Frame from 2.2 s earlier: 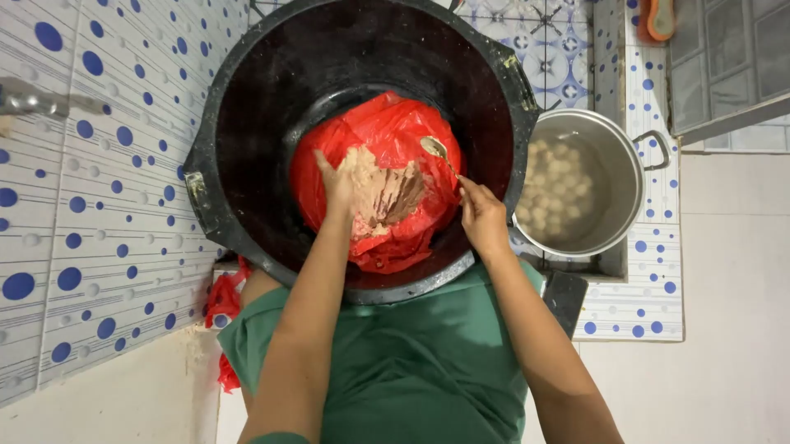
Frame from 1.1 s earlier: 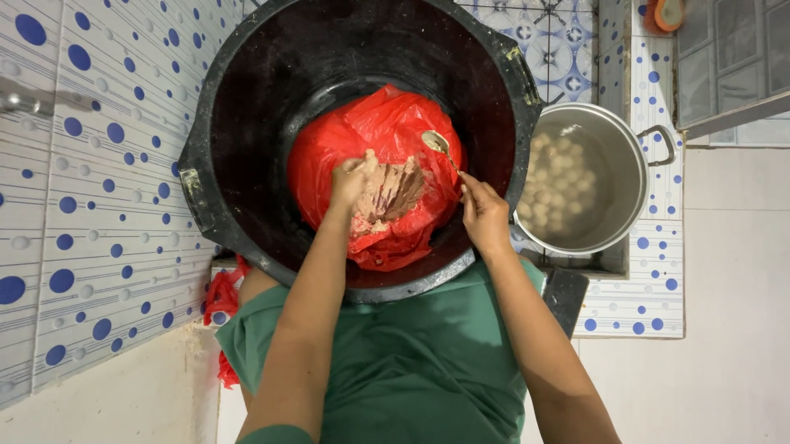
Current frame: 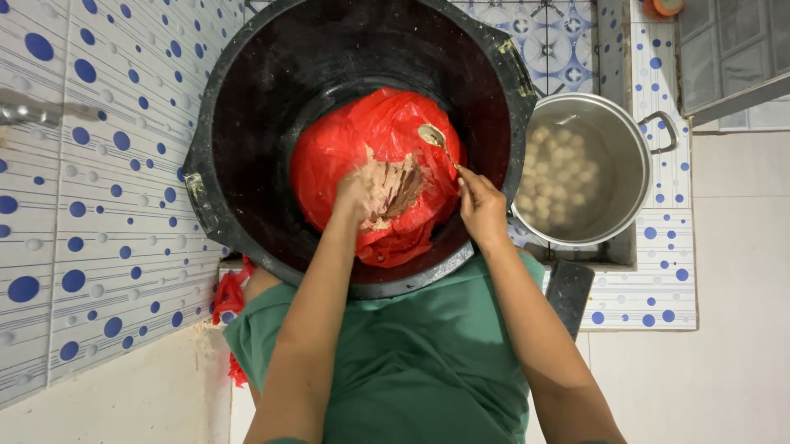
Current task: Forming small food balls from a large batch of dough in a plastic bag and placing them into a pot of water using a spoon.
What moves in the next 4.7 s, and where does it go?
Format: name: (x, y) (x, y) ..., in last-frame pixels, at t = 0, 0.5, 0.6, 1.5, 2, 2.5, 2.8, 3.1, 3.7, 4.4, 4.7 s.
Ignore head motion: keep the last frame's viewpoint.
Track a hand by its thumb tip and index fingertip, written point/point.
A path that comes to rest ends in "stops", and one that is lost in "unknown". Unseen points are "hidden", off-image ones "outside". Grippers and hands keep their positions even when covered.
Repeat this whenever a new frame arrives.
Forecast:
gold metal spoon: (444, 149) (443, 150) (446, 152) (450, 152) (444, 149) (444, 146) (448, 148) (449, 148) (400, 189) (404, 236) (408, 194)
handful of beige dough: (368, 191) (382, 190) (387, 193) (383, 202) (380, 204) (388, 227) (379, 230) (382, 209) (339, 182) (337, 189) (345, 190)
left hand: (370, 167)/(372, 169) (392, 190)/(387, 187) (396, 199)/(391, 200) (391, 188)/(378, 201) (407, 202)/(393, 205) (397, 248)/(389, 241) (393, 238)/(385, 223) (385, 223)/(392, 215) (354, 180)/(351, 177) (338, 170)/(348, 176) (354, 179)/(352, 169)
right hand: (460, 180)/(454, 168) (460, 181)/(453, 169) (461, 181)/(454, 168) (465, 178)/(458, 166) (458, 176)/(451, 164) (461, 174)/(453, 162) (462, 175)/(456, 163) (464, 176)/(458, 163) (421, 205)/(419, 207) (423, 235)/(421, 239) (428, 201)/(425, 202)

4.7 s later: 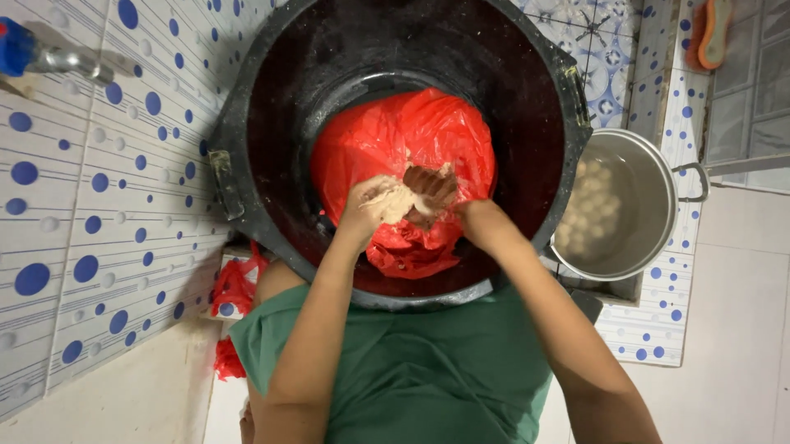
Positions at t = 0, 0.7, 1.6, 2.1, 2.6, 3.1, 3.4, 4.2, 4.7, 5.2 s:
gold metal spoon: (438, 207) hidden hidden hidden (482, 183) (486, 184) (484, 186) (485, 185) (494, 189) (478, 232)
handful of beige dough: (391, 201) (381, 201) (387, 204) (413, 209) (416, 214) (421, 223) (431, 229) (435, 232) (430, 234) (438, 243)
left hand: (403, 192)/(402, 180) (391, 181)/(391, 187) (402, 194)/(396, 182) (434, 214)/(414, 198) (431, 196)/(422, 171) (442, 211)/(436, 204) (455, 228)/(450, 210) (462, 228)/(457, 213) (441, 230)/(445, 223) (454, 234)/(449, 228)
right hand: (460, 218)/(453, 217) (449, 230)/(443, 234) (465, 266)/(456, 260) (475, 260)/(465, 256) (497, 215)/(492, 202) (499, 217)/(494, 203) (498, 218)/(492, 205) (497, 218)/(493, 205) (505, 223)/(501, 208) (507, 274)/(499, 259)

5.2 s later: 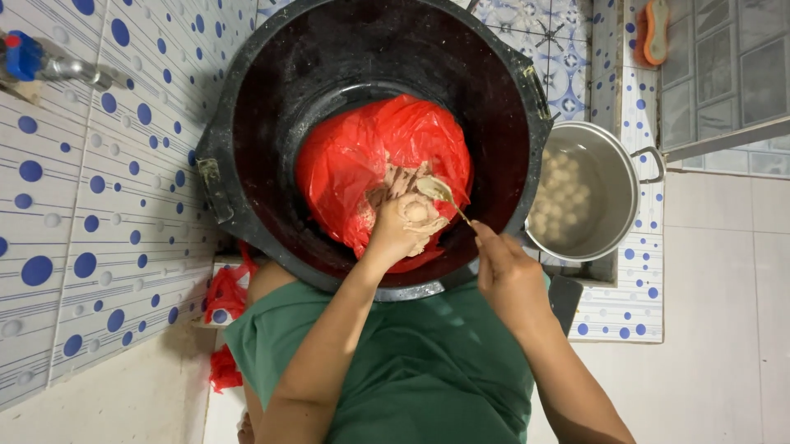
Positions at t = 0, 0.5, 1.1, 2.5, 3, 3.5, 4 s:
gold metal spoon: (454, 206) (436, 220) (550, 214) (561, 196) (571, 208) (667, 172) (583, 201)
handful of beige dough: (420, 224) (413, 229) (399, 216) stops
small dough ball: (417, 212) (410, 211) (540, 190) hidden hidden hidden hidden
left hand: (434, 214)/(429, 210) (415, 203)/(417, 217) (412, 214)/(406, 215) (407, 217)/(407, 219) (407, 215)/(406, 217) stops
right hand: (484, 243)/(475, 229) (458, 251)/(451, 240) (566, 244)/(560, 245) (581, 220)/(577, 217) (588, 228)/(584, 229) (660, 216)/(672, 193) (593, 226)/(587, 219)

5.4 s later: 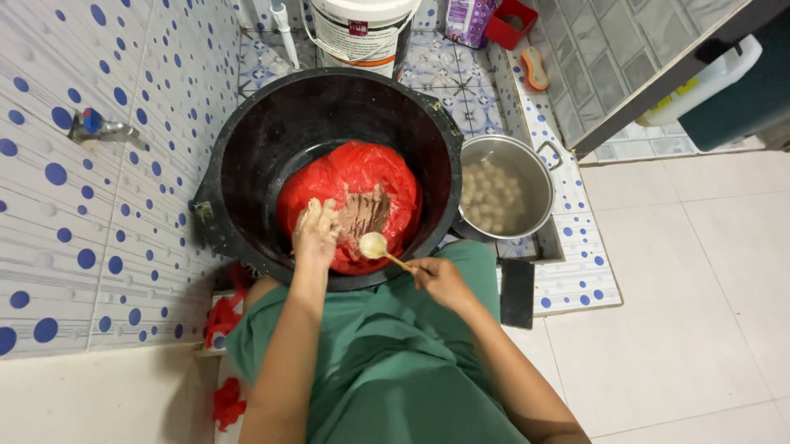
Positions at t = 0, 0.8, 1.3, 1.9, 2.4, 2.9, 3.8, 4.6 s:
gold metal spoon: (389, 257) (449, 249) (438, 230) (423, 208) (420, 211) (419, 210) (420, 197) (382, 200)
handful of beige dough: (321, 222) (353, 233) (367, 234) (367, 230) (366, 223) (366, 224) (362, 219) (370, 228)
left hand: (316, 200)/(320, 204) (344, 193)/(356, 218) (383, 221)/(375, 222) (382, 225)/(374, 215) (385, 212)/(378, 204) (370, 206)/(372, 215) (359, 196)/(370, 212) (386, 216)/(382, 222)
right hand: (415, 272)/(406, 267) (463, 276)/(458, 268) (451, 254)/(445, 247) (436, 230)/(430, 223) (432, 232)/(427, 224) (431, 233)/(426, 225) (435, 222)/(429, 213) (412, 225)/(401, 213)

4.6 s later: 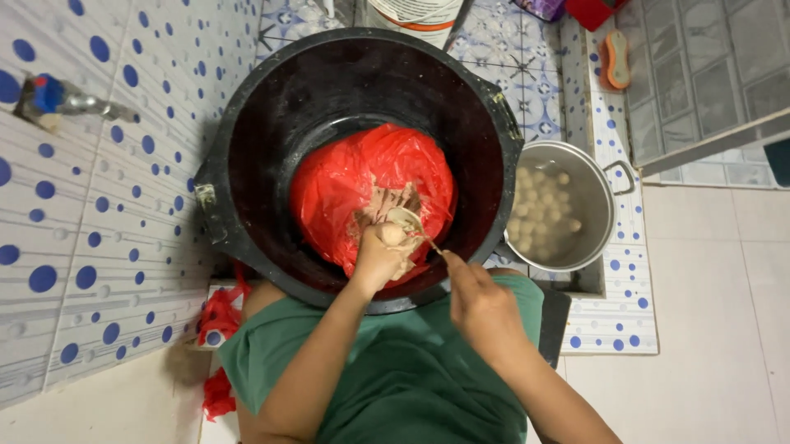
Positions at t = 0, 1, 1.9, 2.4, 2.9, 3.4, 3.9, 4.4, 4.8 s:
gold metal spoon: (423, 237) (539, 234) (473, 234) (428, 251) (438, 190) (440, 182) stops
handful of beige dough: (397, 252) (378, 237) (386, 238) (401, 233) (366, 224) (394, 229) (408, 232) (404, 239) (400, 229)
small dough ball: (393, 234) (530, 218) hidden hidden hidden hidden hidden hidden hidden
small dough ball: hidden hidden hidden hidden (356, 206) (378, 212) (404, 220) (399, 227) (397, 227)
left hand: (419, 241)/(412, 247) (386, 225)/(383, 228) (400, 229)/(385, 221) (425, 234)/(427, 229) (387, 217)/(377, 206) (409, 215)/(408, 209) (426, 225)/(414, 228) (423, 234)/(412, 234) (418, 229)/(415, 227)
right hand: (456, 275)/(445, 258) (551, 251)/(547, 247) (501, 262)/(491, 262) (451, 263)/(442, 264) (453, 210)/(446, 202) (457, 207)/(451, 196) stops

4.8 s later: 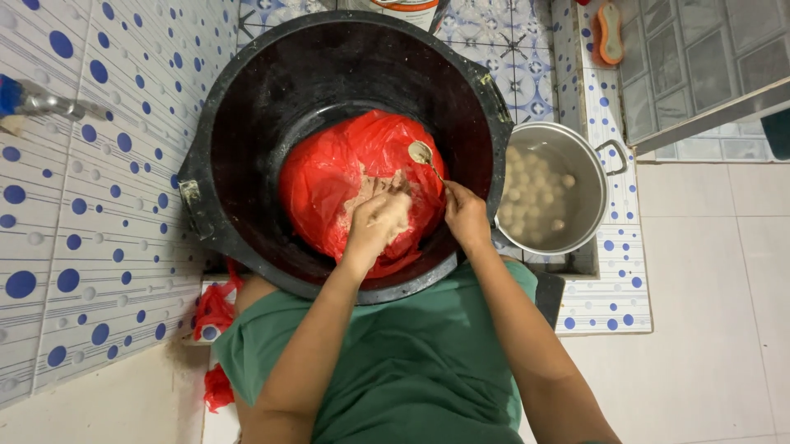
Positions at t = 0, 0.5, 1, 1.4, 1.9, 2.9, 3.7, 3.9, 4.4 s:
gold metal spoon: (432, 166) (430, 166) (426, 196) (413, 213) (414, 236) (533, 197) (415, 232) (414, 231) (417, 240)
handful of beige dough: (390, 216) (396, 224) (391, 226) (392, 232) (378, 236) (379, 226) (370, 220) (383, 231) (385, 230)
left hand: (409, 215)/(405, 212) (415, 221)/(405, 216) (411, 230)/(402, 212) (416, 227)/(407, 224) (394, 232)/(393, 224) (389, 225)/(383, 226) (383, 217)/(384, 206) (376, 177)/(411, 217) (388, 188)/(383, 215)
right hand: (449, 191)/(444, 181) (449, 188)/(443, 180) (457, 231)/(447, 217) (449, 247)/(440, 233) (441, 254)/(432, 253) (547, 219)/(540, 224) (439, 258)/(429, 251) (442, 259)/(433, 244) (438, 269)/(428, 260)

